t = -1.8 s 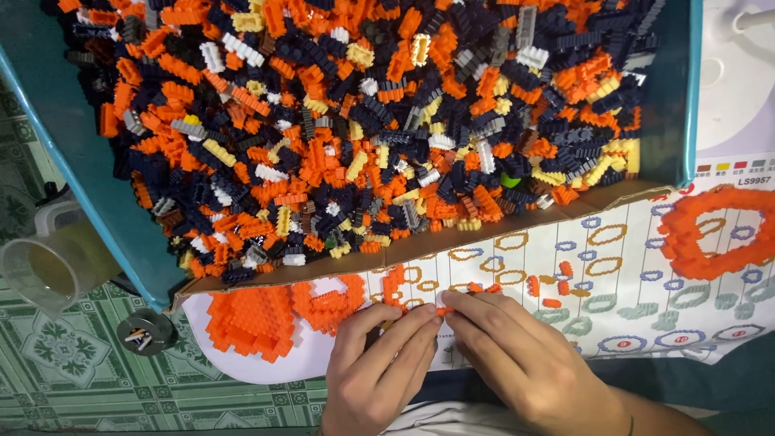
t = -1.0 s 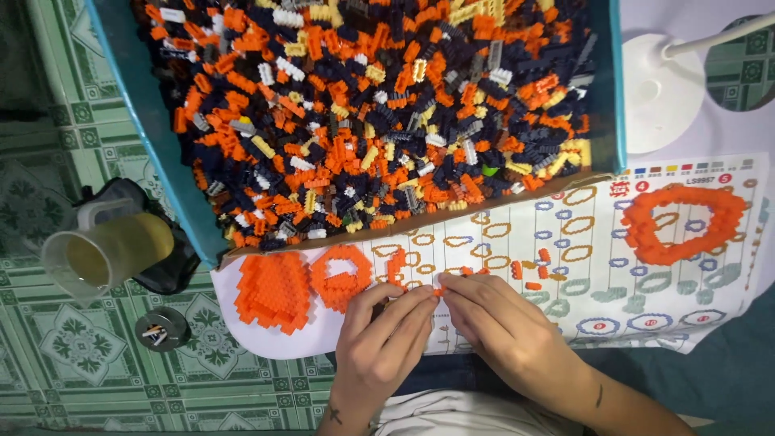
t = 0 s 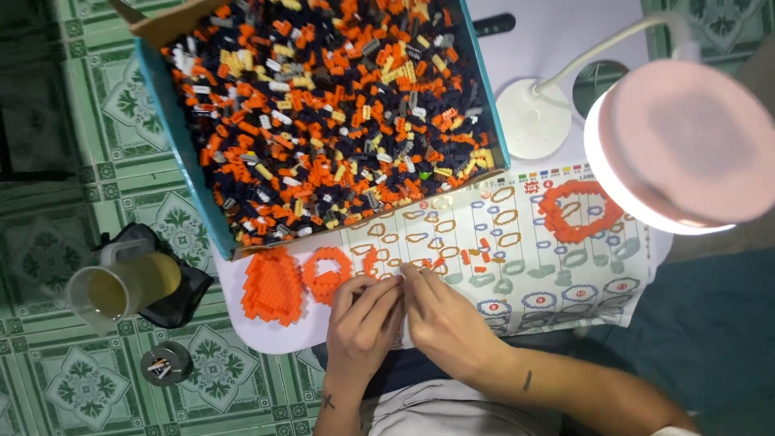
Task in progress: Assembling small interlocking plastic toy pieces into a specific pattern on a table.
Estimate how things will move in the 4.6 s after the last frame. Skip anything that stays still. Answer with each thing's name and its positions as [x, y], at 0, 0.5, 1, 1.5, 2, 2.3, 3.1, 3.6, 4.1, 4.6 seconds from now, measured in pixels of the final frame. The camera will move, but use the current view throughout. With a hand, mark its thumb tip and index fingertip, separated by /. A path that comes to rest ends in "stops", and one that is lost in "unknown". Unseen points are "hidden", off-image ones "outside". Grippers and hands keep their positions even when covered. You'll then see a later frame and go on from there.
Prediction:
partly built orange brick ring: [374, 270] [366, 298] [356, 347] [356, 347] [386, 284] [382, 272] stops
left hand: [401, 302]/[400, 283] [399, 311]/[396, 294] [338, 325]/[332, 320] [334, 273]/[331, 257] [416, 308]/[415, 292] [410, 293]/[411, 279] stops
right hand: [415, 309]/[407, 282] [427, 287]/[409, 262] [402, 206]/[395, 189] [414, 243]/[407, 230] [452, 329]/[444, 319] [442, 307]/[435, 293] [434, 282]/[431, 274] [432, 284]/[428, 275] [431, 282]/[427, 273] [431, 288]/[422, 268]

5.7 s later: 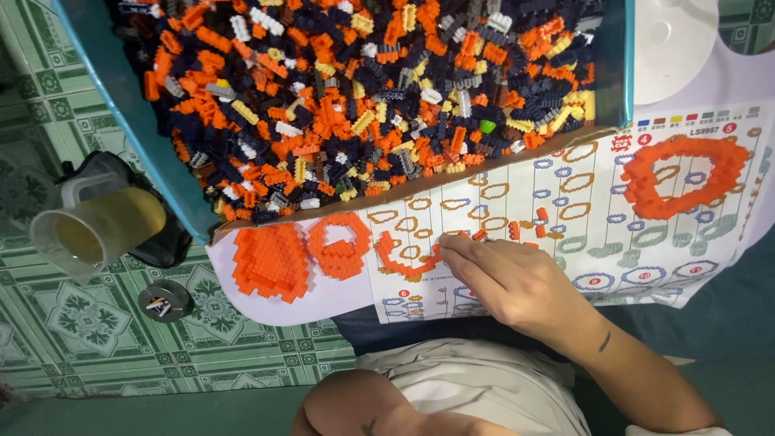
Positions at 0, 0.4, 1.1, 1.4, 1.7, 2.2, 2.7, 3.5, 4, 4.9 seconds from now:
right hand: [451, 258]/[441, 248] [448, 257]/[438, 248] [448, 257]/[438, 248] [449, 254]/[438, 246] [487, 279]/[472, 250] [518, 243]/[514, 217] [509, 284]/[494, 261] [474, 290]/[461, 270] [470, 280]/[465, 259] [466, 276]/[455, 251]

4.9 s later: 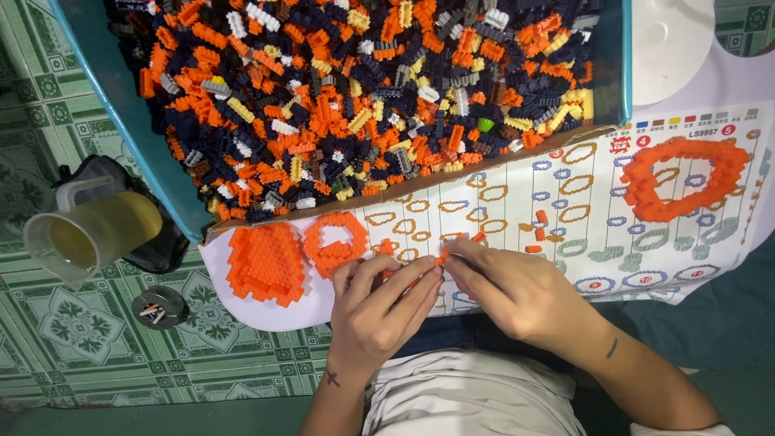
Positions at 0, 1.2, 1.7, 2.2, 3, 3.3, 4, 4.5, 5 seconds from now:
partly built orange brick ring: [411, 268] [419, 265] [420, 264] [420, 264] [435, 273] [437, 285] [444, 291] stops
left hand: [432, 280]/[434, 271] [445, 283]/[443, 267] [443, 276]/[444, 260] [444, 279]/[443, 261] [439, 295]/[445, 279] [430, 287]/[433, 270] [430, 268]/[437, 258] stops
right hand: [466, 281]/[454, 255] [482, 260]/[473, 237] [493, 282]/[488, 262] [484, 286]/[487, 276] [462, 286]/[474, 271] [448, 277]/[455, 250] [461, 274]/[456, 253] stops

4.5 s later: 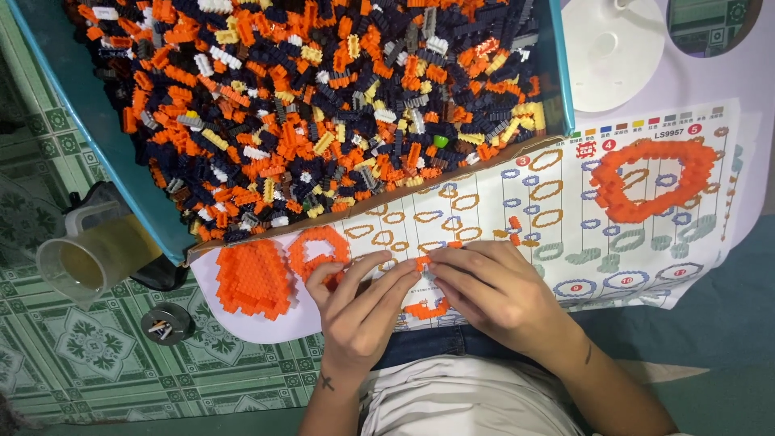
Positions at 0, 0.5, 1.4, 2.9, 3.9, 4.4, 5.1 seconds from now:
small orange brick cluster: [451, 247] [450, 248] [448, 249] [437, 258] [421, 257] stops
left hand: [412, 278]/[418, 272] [410, 280]/[418, 271] [414, 279]/[417, 267] [423, 314]/[420, 308] [401, 285]/[403, 273] stops
right hand: [443, 286]/[435, 267] [442, 287]/[434, 267] [446, 294]/[435, 268] [439, 318]/[437, 305] [440, 277]/[430, 262] stops

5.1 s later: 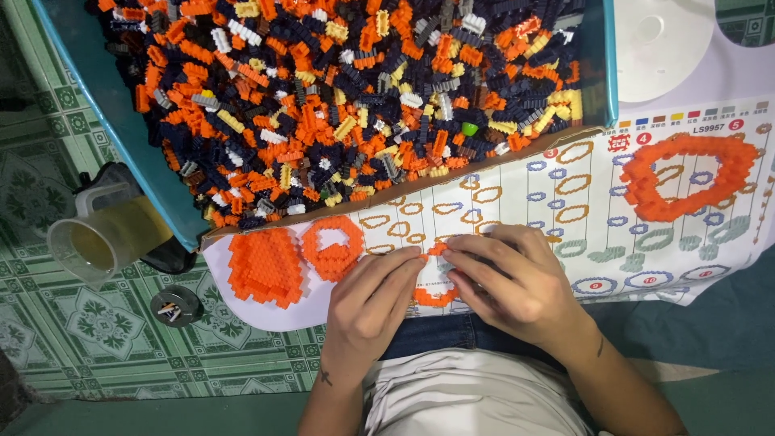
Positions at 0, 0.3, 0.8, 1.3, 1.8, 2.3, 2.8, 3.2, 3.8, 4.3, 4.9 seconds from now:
partly built orange brick ring: [435, 285] [436, 285] [435, 285] [436, 284] [434, 284] [435, 285] [438, 282] [443, 273] [445, 266] [436, 270] [436, 270]
left hand: [415, 273]/[419, 258] [417, 272]/[421, 256] [418, 271]/[422, 258] [419, 274]/[426, 260] [418, 278]/[425, 260] [415, 279]/[426, 260] [415, 282]/[429, 253] [409, 275]/[425, 248] [425, 273]/[429, 247] [260, 166]/[251, 144] [333, 261]/[317, 254]
right hand: [456, 274]/[448, 255] [457, 273]/[450, 256] [456, 272]/[450, 256] [457, 272]/[449, 255] [456, 271]/[449, 256] [456, 273]/[448, 256] [462, 276]/[449, 252] [577, 248]/[558, 220] [523, 246]/[515, 217] [513, 239]/[509, 218] [516, 239]/[514, 217]

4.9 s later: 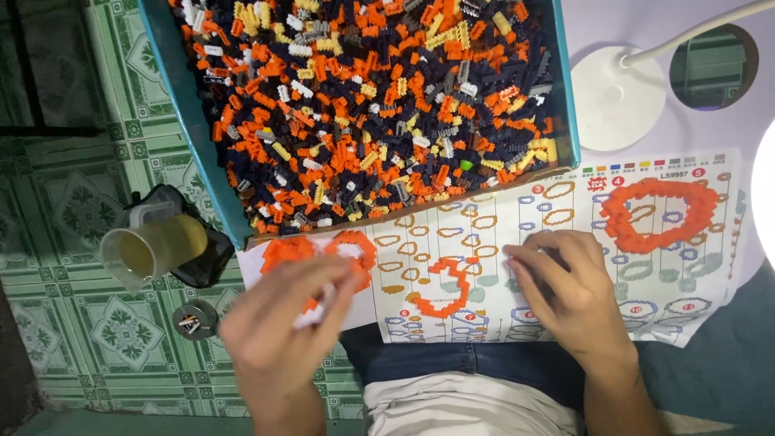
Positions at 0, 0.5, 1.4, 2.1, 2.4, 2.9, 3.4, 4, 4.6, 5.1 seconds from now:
small orange brick: [360, 269] [385, 270] [421, 271] [429, 270] stops
left hand: [352, 272]/[340, 264] [420, 295]/[420, 283] [415, 284]/[416, 273] [424, 285]/[424, 272] stops
right hand: [514, 268]/[511, 248] [460, 302]/[451, 279] [452, 315]/[443, 280] [445, 313]/[440, 280] stops

